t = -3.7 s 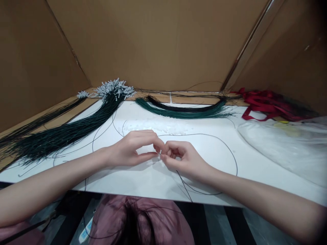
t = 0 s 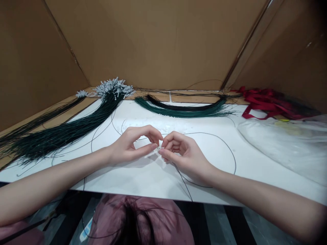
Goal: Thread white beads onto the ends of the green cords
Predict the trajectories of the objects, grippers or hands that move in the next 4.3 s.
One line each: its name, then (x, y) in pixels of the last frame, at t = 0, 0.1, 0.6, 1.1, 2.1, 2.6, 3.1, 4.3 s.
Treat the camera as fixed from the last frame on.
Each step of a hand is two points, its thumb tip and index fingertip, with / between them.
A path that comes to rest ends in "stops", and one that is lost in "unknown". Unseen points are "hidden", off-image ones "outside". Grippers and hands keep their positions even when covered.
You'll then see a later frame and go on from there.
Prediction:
small white beads: (158, 147) (157, 148) (157, 149) (158, 148) (158, 152) (158, 154) stops
left hand: (157, 148)/(162, 143) (157, 148)/(162, 143) (157, 151)/(162, 144) (157, 152)/(161, 145) (158, 154)/(161, 147) (159, 155)/(159, 150) (157, 156)/(158, 152) (157, 155)/(155, 148)
right hand: (158, 154)/(164, 150) (158, 154)/(163, 149) (156, 154)/(160, 152) (158, 150)/(161, 154) (159, 159)/(163, 160) (160, 159)/(165, 160) stops

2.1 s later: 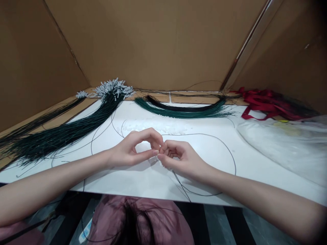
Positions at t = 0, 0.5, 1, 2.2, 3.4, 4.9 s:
right hand: (159, 159)/(163, 160) (160, 159)/(165, 160) (160, 160)/(164, 161) (162, 161)/(165, 161) (160, 152)/(163, 159) (158, 152)/(162, 159)

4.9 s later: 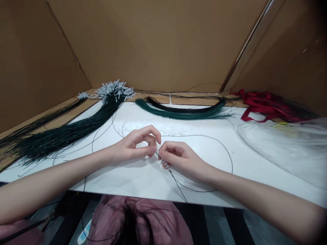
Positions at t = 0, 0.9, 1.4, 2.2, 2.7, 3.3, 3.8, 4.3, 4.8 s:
thin green cords: (171, 173) (170, 174) (169, 174) (169, 175) (168, 175) (169, 174) (169, 176) (169, 178) (169, 180)
small white beads: hidden hidden hidden hidden hidden (153, 148) (155, 151) (155, 152) (155, 154)
left hand: (157, 149)/(156, 145) (157, 150)/(153, 146) (146, 132)/(148, 131) (151, 130)/(150, 131) (150, 128)/(149, 131) (154, 149)/(153, 146) (154, 154)/(154, 150) (154, 156)/(155, 152) (154, 158)/(156, 153)
right hand: (158, 153)/(162, 160) (156, 159)/(163, 162) (159, 159)/(161, 161) (158, 159)/(161, 162) (157, 157)/(162, 162) (158, 158)/(161, 160) (162, 164)/(161, 163) (162, 165)/(162, 166) (161, 167)/(162, 169)

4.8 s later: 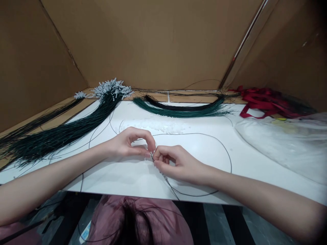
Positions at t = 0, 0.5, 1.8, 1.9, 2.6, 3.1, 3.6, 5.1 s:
small white beads: (152, 153) (152, 154) (152, 157) (152, 157) (152, 160) (152, 160) hidden hidden
left hand: (151, 156)/(153, 152) (151, 157)/(152, 152) (152, 159)/(152, 156) (152, 159)/(152, 157) (151, 162)/(152, 160) (152, 162)/(152, 160) outside (162, 242)/(171, 242)

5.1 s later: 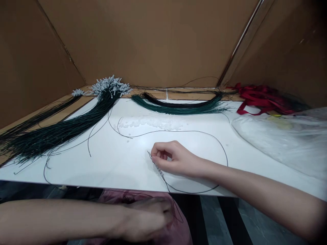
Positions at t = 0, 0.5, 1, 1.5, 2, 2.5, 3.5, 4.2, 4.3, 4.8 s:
thin green cords: (163, 178) (163, 175) (169, 165) (169, 165) (171, 165) stops
small white beads: hidden hidden (149, 142) (149, 142) (150, 143) (150, 143) (151, 145) (150, 147) stops
left hand: (160, 232)/(169, 233) (138, 166)/(157, 180) (147, 138)/(155, 134) (148, 142)/(152, 132) (149, 142)/(152, 130) unknown
right hand: (156, 161)/(157, 164) (155, 158)/(156, 157) (156, 151)/(155, 151) (151, 148)/(154, 154) (153, 149)/(154, 151) (153, 149)/(155, 153) (158, 155)/(157, 156) (159, 156)/(157, 158) stops

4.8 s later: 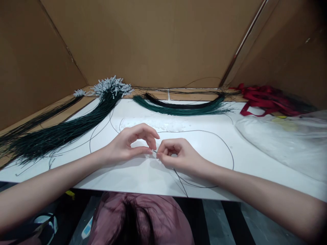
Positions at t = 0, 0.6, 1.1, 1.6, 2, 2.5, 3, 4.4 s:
left hand: (153, 152)/(157, 139) (153, 152)/(157, 137) (153, 152)/(157, 136) (154, 150)/(157, 137) (153, 149)/(158, 141) (153, 149)/(157, 142) (155, 153)/(157, 146) (156, 153)/(153, 147)
right hand: (162, 160)/(160, 162) (161, 160)/(159, 162) (161, 158)/(159, 160) (159, 155)/(160, 159) (157, 156)/(159, 156) (155, 155)/(156, 150) (156, 154)/(159, 155) (159, 160)/(162, 163)

